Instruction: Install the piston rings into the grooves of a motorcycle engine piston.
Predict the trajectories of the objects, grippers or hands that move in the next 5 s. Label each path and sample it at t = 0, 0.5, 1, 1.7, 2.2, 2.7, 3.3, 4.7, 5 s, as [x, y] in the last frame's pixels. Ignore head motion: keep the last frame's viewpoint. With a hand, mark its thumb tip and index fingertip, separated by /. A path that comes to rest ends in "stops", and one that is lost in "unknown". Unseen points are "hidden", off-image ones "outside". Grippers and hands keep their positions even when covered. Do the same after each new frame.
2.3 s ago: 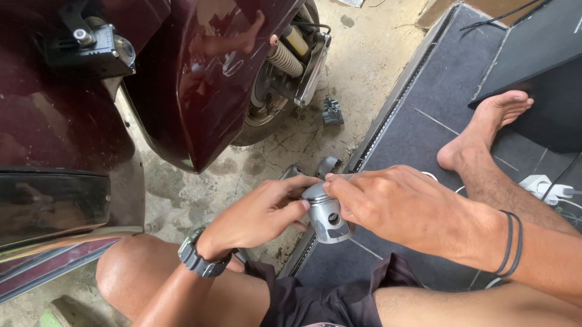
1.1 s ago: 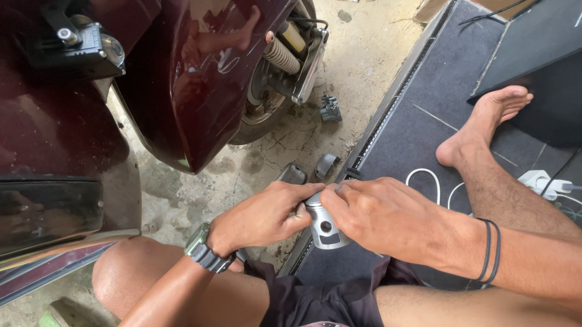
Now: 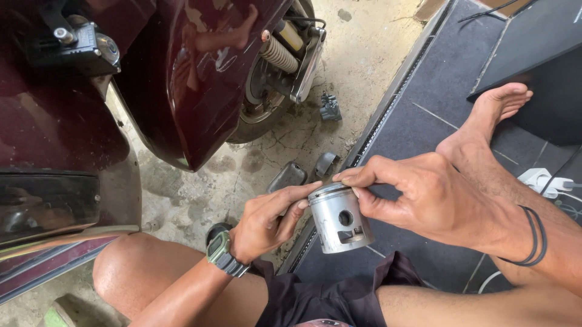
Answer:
silver engine piston: [339, 218] [337, 215] [334, 207] [328, 212] [331, 195] [308, 198] [308, 206] [312, 207] [314, 209]
thin dark piston ring: [329, 191] [327, 195] [324, 190] [320, 192] [322, 172] [300, 182] [306, 187] [310, 194] [312, 197]
left hand: [306, 205]/[316, 186] [308, 207]/[318, 184] [312, 197]/[325, 177] [309, 195]/[324, 184] [304, 175]/[326, 158] [301, 187]/[316, 166] [293, 189]/[329, 175] [312, 212]/[321, 177] [316, 212]/[320, 180]
right hand: [356, 194]/[354, 185] [350, 200]/[356, 197] [344, 197]/[352, 195] [332, 208]/[344, 201] [345, 175]/[341, 167] [321, 185]/[316, 177] [331, 196]/[326, 177] [334, 183]/[335, 182] [336, 185]/[341, 186]

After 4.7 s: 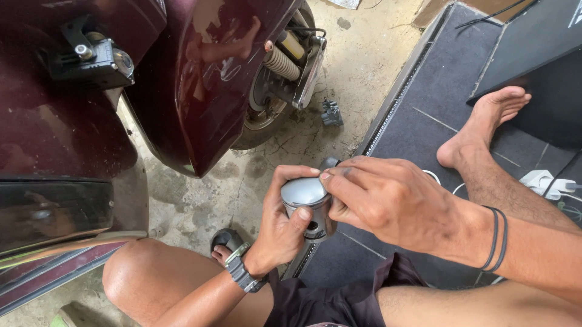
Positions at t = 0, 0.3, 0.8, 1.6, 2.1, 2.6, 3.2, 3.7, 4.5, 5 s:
silver engine piston: [307, 207] [310, 209] [300, 186] [306, 213] [315, 228] [321, 230] [325, 202] [327, 193] [325, 203] [308, 185]
thin dark piston ring: [306, 194] [308, 197] [301, 185] [308, 210] [316, 224] [320, 227] [322, 200] [322, 193] [314, 201] [377, 168]
left hand: [307, 211]/[316, 178] [311, 212]/[315, 181] [328, 215]/[291, 158] [334, 238]/[316, 186] [338, 245]/[328, 200] [340, 253]/[335, 204] [342, 228]/[338, 179] [338, 209]/[326, 181] [342, 222]/[337, 199] [332, 214]/[321, 184]
right hand: [329, 184]/[329, 182] [331, 186]/[336, 186] [322, 209]/[324, 163] [330, 216]/[357, 230] [336, 222]/[369, 231] [338, 223]/[371, 230] [342, 196]/[357, 195] [319, 222]/[309, 167] [328, 230]/[306, 180] [330, 221]/[314, 167]

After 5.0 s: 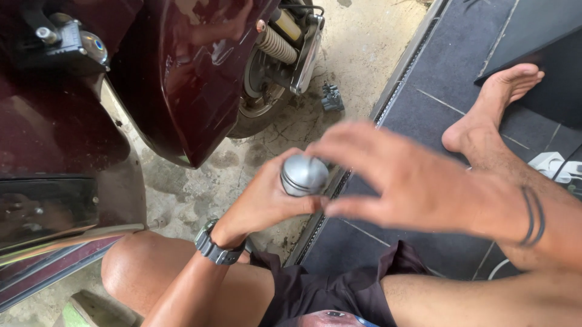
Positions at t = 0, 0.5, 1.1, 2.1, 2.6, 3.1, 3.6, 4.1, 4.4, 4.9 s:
silver engine piston: [304, 175] [283, 158] [288, 158] [301, 168] [303, 176] [303, 177] [303, 179] [297, 182] [306, 190] [282, 176]
thin dark piston ring: [376, 156] [409, 138] [405, 141] [407, 148] stops
left hand: [329, 205]/[318, 173] [310, 169]/[300, 150] [313, 174]/[301, 142] [327, 194]/[282, 148] [329, 195]/[291, 140] [333, 197]/[308, 160] [331, 204]/[301, 163] [327, 212]/[296, 153] [324, 223]/[299, 158] [318, 206]/[270, 155]
right hand: [325, 215]/[308, 157] [403, 154]/[416, 136] [398, 153]/[412, 136] [315, 197]/[306, 144] [317, 190]/[302, 144] [330, 184]/[309, 153] [329, 186]/[310, 164] [328, 196]/[307, 160] [332, 208]/[314, 161] [310, 211]/[313, 171]

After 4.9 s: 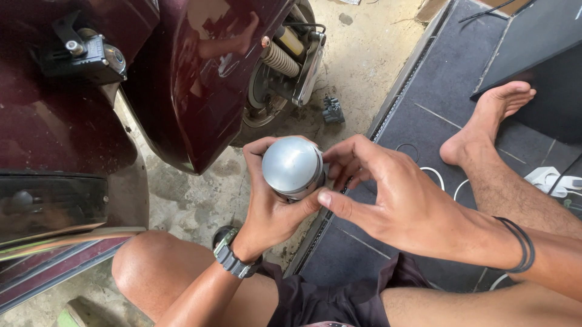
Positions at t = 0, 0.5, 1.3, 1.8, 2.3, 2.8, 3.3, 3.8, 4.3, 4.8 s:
silver engine piston: [293, 168] [298, 182] [316, 199] [317, 200] [333, 225] [340, 231] [321, 185] [326, 187] [325, 195] [327, 194]
left hand: [326, 195]/[282, 149] [324, 206]/[282, 161] [332, 210]/[307, 177] [331, 207]/[314, 172] [350, 232]/[339, 189] [360, 232]/[359, 206] [323, 190]/[353, 176] [354, 204]/[353, 191] [340, 220]/[354, 194] [330, 216]/[361, 191]
right hand: [319, 199]/[322, 165] [323, 198]/[325, 178] [343, 189]/[342, 196] [345, 191]/[345, 195] [355, 203]/[345, 209] [360, 208]/[355, 220] [358, 183]/[355, 154] [349, 174]/[356, 167] [355, 184]/[357, 165] [359, 170]/[357, 168]

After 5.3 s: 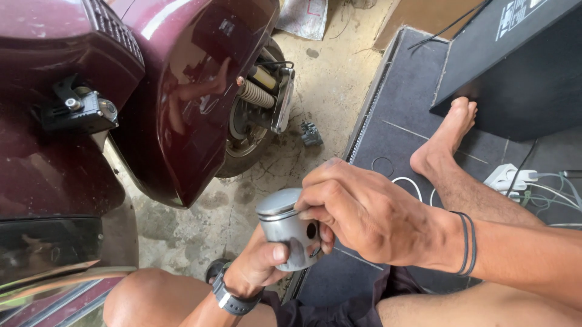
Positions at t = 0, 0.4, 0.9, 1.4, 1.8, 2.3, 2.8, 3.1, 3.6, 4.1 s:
silver engine piston: [289, 228] [292, 225] [298, 201] [289, 194] [296, 185] [297, 189] [299, 188] [299, 191] [298, 187] [296, 184]
left hand: [284, 251]/[322, 222] [281, 245]/[325, 218] [307, 197]/[325, 205] [302, 202]/[300, 174] [325, 199]/[290, 160] [325, 202]/[294, 161] [325, 203]/[294, 161] [319, 201]/[295, 164] [316, 200]/[293, 172] [319, 197]/[287, 161]
right hand: [306, 207]/[308, 202] [318, 211]/[315, 197] [316, 196]/[316, 188] [312, 198]/[322, 188] [306, 193]/[296, 147] [307, 205]/[282, 162] [311, 203]/[287, 167] [311, 203]/[288, 163] [305, 207]/[299, 147] [307, 201]/[297, 148]

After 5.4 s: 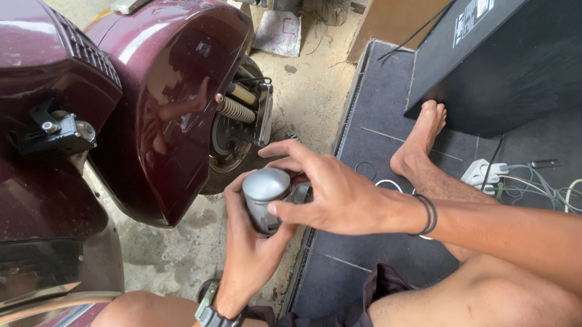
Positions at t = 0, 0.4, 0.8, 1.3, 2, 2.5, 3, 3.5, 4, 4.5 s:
left hand: [292, 215]/[261, 178] [273, 220]/[258, 166] [284, 218]/[255, 170] [287, 213]/[248, 170] [289, 204]/[237, 158] [285, 202]/[248, 174] [298, 211]/[258, 181] [298, 225]/[272, 196] [284, 220]/[270, 194] [279, 214]/[266, 194]
right hand: [269, 210]/[261, 156] [269, 211]/[265, 151] [273, 200]/[264, 159] [277, 201]/[263, 151] [267, 203]/[264, 157] [275, 200]/[264, 158] [284, 209]/[279, 171] [295, 213]/[295, 175] [280, 211]/[273, 174] [275, 199]/[277, 188]

